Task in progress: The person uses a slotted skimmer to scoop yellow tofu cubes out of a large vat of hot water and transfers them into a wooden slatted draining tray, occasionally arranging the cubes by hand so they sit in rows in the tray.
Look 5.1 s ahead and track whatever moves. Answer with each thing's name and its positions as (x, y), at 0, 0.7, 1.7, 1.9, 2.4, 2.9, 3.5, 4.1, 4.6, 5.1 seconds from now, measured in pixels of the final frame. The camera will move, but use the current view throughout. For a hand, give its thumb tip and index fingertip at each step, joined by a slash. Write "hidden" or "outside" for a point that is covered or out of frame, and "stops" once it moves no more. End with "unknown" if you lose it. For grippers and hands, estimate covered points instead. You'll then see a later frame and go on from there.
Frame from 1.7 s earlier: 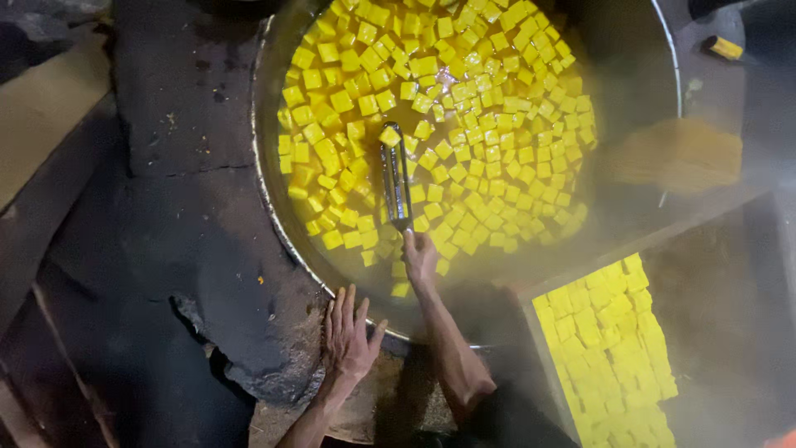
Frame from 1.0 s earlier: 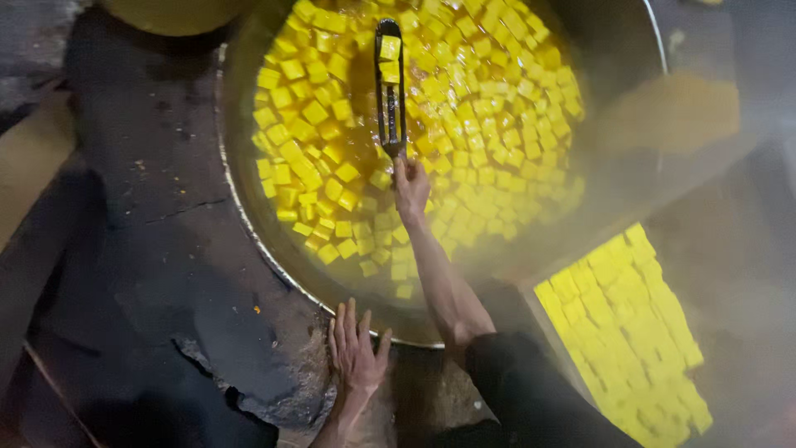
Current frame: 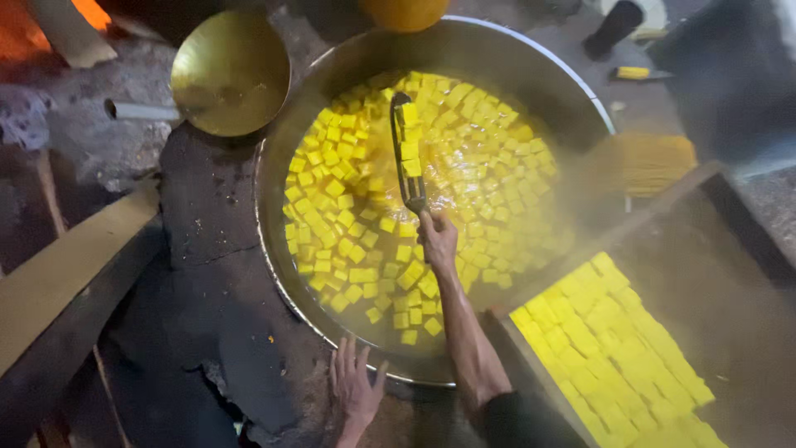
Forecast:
black slotted skimmer: (409, 159) (771, 447) outside outside outside (437, 281) (407, 282) (427, 226) (382, 218) (451, 201)
scoop of yellow tofu cubes: (409, 139) (772, 423) (690, 419) (681, 423) outside hidden hidden hidden hidden hidden
scoop of yellow tofu cubes: hidden hidden hidden hidden hidden hidden hidden (430, 218) (374, 204) (449, 185)
left hand: (384, 361)/(364, 343) (394, 369)/(389, 359) (691, 423)/(709, 416) outside outside (394, 351)/(371, 325) (400, 377)/(380, 354) (403, 381)/(384, 360) (400, 377)/(381, 357) (385, 376)/(368, 357)
right hand: (423, 210)/(422, 214) outside outside outside outside (470, 334)/(468, 339) (412, 297)/(410, 318) (427, 264)/(430, 273) (395, 241)/(408, 240) (493, 280)/(494, 276)

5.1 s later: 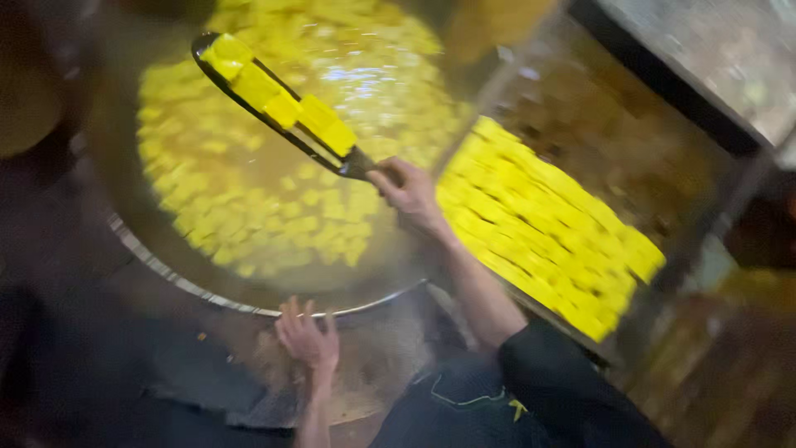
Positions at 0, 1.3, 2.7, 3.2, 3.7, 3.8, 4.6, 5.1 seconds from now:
black slotted skimmer: (292, 115) (568, 114) (278, 154) (340, 174) (300, 59) (338, 65) (593, 186) (689, 199)
scoop of yellow tofu cubes: hidden hidden (279, 137) (351, 173) (302, 38) (331, 46) (572, 189) (572, 186)
left hand: (330, 307)/(309, 298) (452, 201)/(450, 189) (331, 312)/(302, 301) (327, 314)/(299, 303) (314, 311)/(286, 301) (309, 309)/(282, 299) (449, 225)/(445, 208) (612, 211)/(608, 182)
right hand: (371, 177)/(375, 172) (576, 197)/(583, 188) (309, 192)/(317, 198) (344, 193)/(356, 198) (338, 139)/(339, 136) (391, 158)/(390, 155) (637, 235)/(653, 230) (675, 269)/(681, 268)

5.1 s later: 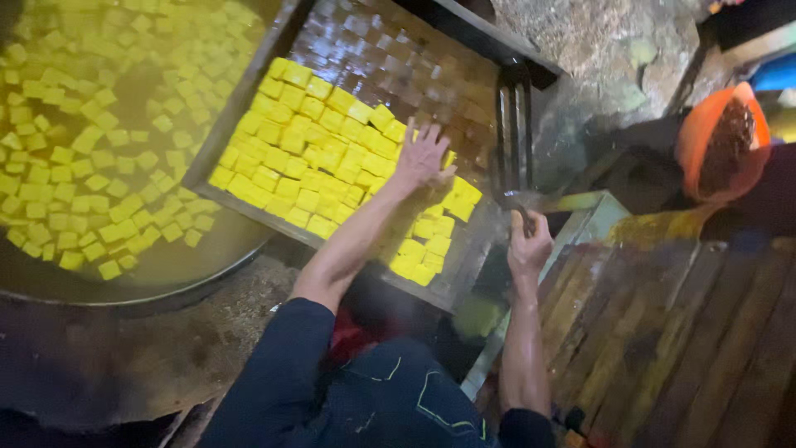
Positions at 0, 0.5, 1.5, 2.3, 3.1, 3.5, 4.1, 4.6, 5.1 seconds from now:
black slotted skimmer: (515, 139) (138, 144) (180, 114) (558, 210) (309, 152) (171, 211) (66, 193) (124, 179) (30, 73)
scoop of yellow tofu cubes: hidden hidden (165, 84) (465, 185) hidden hidden hidden hidden hidden
scoop of yellow tofu cubes: hidden hidden hidden hidden hidden hidden (41, 186) (120, 174) (9, 51)
left hand: (452, 161)/(444, 133) (209, 254)/(198, 244) (160, 303)/(134, 296) (415, 217)/(411, 190) (248, 255)/(236, 246) (177, 285)/(145, 277) (189, 295)/(164, 288) (196, 295)/(172, 288) (193, 304)/(158, 294)
right hand: (514, 210)/(523, 209) (215, 200)/(225, 203) (260, 190)/(267, 190) (559, 276)/(570, 278) (356, 235)/(356, 225) (193, 222)/(219, 219) (96, 195)/(118, 188) (144, 201)/(168, 201) (106, 142)/(118, 141)

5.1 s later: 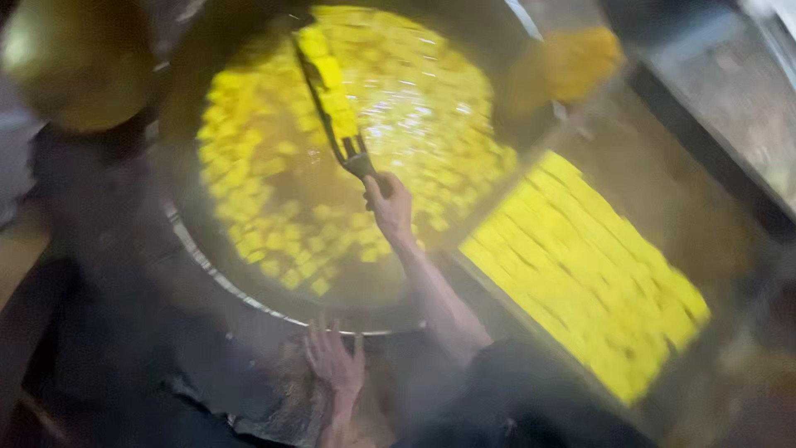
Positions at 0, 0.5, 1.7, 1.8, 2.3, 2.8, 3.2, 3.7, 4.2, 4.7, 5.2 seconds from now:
black slotted skimmer: (333, 102) (612, 178) (444, 179) (362, 215) (326, 212) (300, 164) (372, 174) (325, 105) (613, 203) (671, 224) (734, 249)
scoop of yellow tofu cubes: (328, 81) (605, 158) hidden hidden hidden hidden hidden hidden hidden hidden hidden
scoop of yellow tofu cubes: hidden hidden hidden hidden hidden (299, 145) (379, 161) (319, 74) (584, 156) (624, 209) (625, 227)
left hand: (360, 331)/(329, 311) (359, 284)/(342, 266) (358, 289)/(338, 274) (340, 309)/(313, 295) (358, 324)/(330, 309) (360, 332)/(333, 316) (356, 335)/(326, 319) (346, 330)/(312, 315) (328, 330)/(304, 317) (455, 269)/(447, 250) (657, 236)/(672, 215)
right hand: (369, 176)/(369, 174) (643, 231)/(651, 228) (480, 259)/(478, 242) (415, 261)/(417, 249) (336, 228)/(347, 243) (329, 194)/(338, 207) (382, 198)/(397, 203) (354, 165)/(360, 164) (644, 276)/(647, 272) (681, 287)/(694, 288) (725, 324)/(738, 323)

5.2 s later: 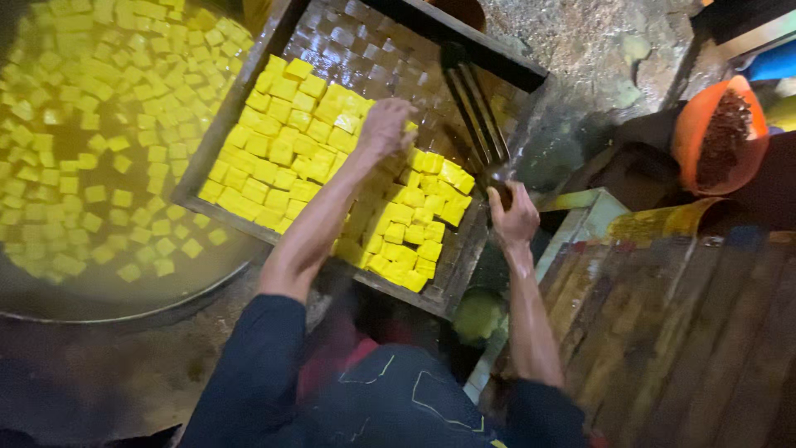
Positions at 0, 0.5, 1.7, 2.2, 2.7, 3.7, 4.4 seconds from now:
black slotted skimmer: (475, 118) (454, 107) outside (371, 152) (477, 155) (547, 199) (153, 222)
scoop of yellow tofu cubes: hidden hidden outside (356, 129) (445, 159) (451, 162) hidden
left hand: (412, 127)/(414, 103) (359, 188)/(352, 172) (169, 307)/(143, 301) (143, 316)/(125, 315) (280, 198)/(272, 182) (464, 190)/(459, 175) (157, 302)/(134, 273)
right hand: (490, 190)/(504, 185) (452, 206)/(457, 200) (53, 188)/(77, 196) (420, 206)/(429, 204) (519, 195)/(537, 190) (568, 265)/(577, 264) (184, 232)/(208, 232)

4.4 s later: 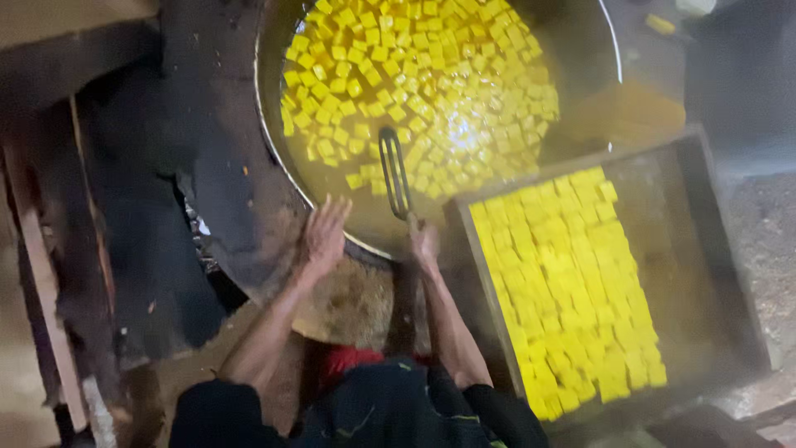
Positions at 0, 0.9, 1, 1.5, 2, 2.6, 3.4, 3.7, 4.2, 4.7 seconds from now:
black slotted skimmer: (396, 177) (403, 118) (411, 135) (403, 146) (417, 59) (429, 163) (537, 53) (603, 203) (646, 251) (639, 293)
scoop of yellow tofu cubes: hidden (407, 119) (416, 148) (405, 146) (417, 55) (428, 179) (540, 36) (604, 183) (604, 220) (591, 225)
left hand: (337, 226)/(347, 194) (349, 253)/(347, 228) (349, 252)/(347, 228) (351, 261)/(346, 236) (349, 255)/(342, 232) (342, 256)/(337, 233) (329, 245)/(326, 222) (328, 222)/(325, 199) (501, 182)/(507, 164) (579, 207)/(590, 206)
right hand: (409, 205)/(415, 216) (402, 164)/(404, 170) (412, 175)/(412, 183) (398, 158)/(409, 163) (409, 94)/(408, 109) (421, 155)/(426, 166) (503, 128)/(501, 132) (608, 265)/(609, 268) (629, 307)/(640, 315) (629, 355)/(647, 358)

